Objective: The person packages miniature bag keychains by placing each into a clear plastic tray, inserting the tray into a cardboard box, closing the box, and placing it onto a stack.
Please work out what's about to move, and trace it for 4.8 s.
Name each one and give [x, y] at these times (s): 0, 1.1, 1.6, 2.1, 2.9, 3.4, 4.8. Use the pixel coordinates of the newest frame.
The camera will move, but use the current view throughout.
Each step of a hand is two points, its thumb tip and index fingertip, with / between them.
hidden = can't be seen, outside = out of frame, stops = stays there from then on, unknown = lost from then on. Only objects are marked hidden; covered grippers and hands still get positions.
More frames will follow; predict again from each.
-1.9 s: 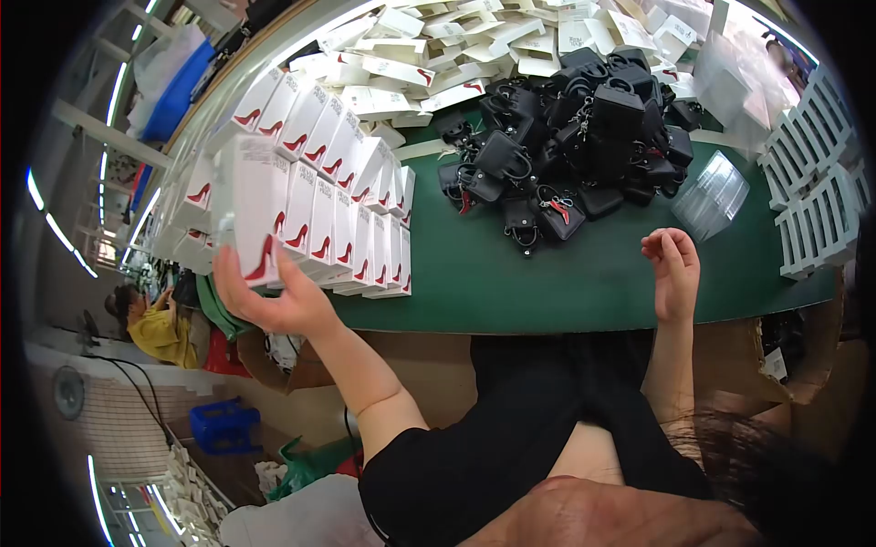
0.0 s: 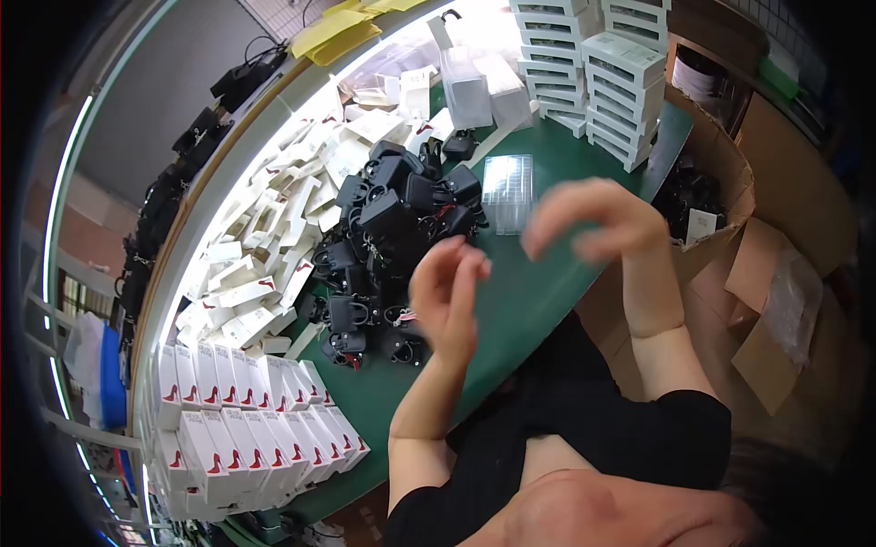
black mini bag keychain with red heel charm: [409, 323] [409, 323] [409, 323] [411, 325] [431, 325] [455, 339] [454, 322]
left hand: [466, 275]/[458, 256] [496, 229]/[499, 231] [507, 295]/[510, 292] [460, 357]/[458, 347] [421, 329]/[408, 310] [431, 333]/[433, 313] [450, 325]/[437, 304]
right hand: [586, 244]/[565, 246] [509, 208]/[500, 191] [500, 199]/[496, 184] [403, 307]/[398, 302] [424, 310]/[414, 305] [454, 316]/[455, 316] [454, 304]/[448, 300]

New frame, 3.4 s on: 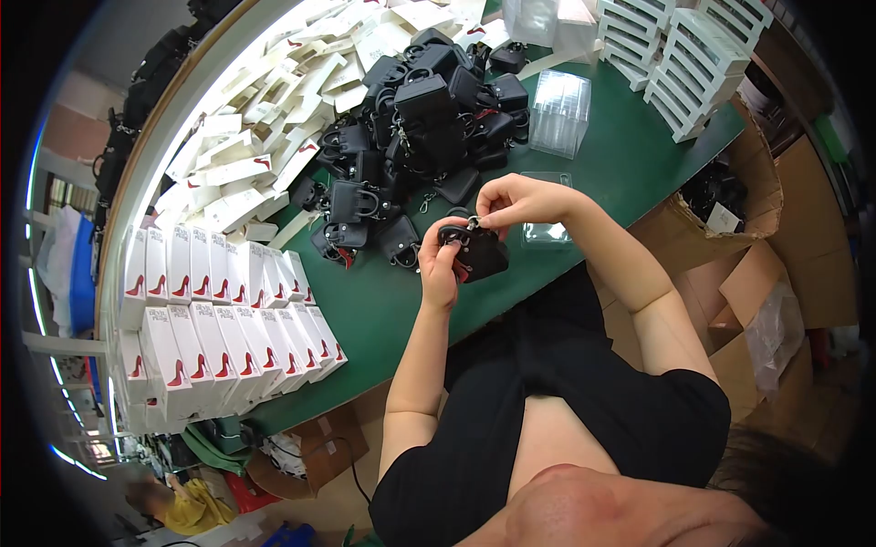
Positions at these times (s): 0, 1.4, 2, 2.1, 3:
black mini bag keychain with red heel charm: [478, 252] [485, 232] [476, 210] [475, 209] [470, 217]
left hand: [453, 240]/[459, 216] [481, 234]/[469, 207] [487, 226]/[467, 212] [483, 224]/[464, 208] [468, 220]/[461, 201]
right hand: [487, 225]/[487, 225] [493, 210]/[490, 204] [498, 212]/[493, 202] [498, 215]/[493, 205] [486, 202]/[474, 195]

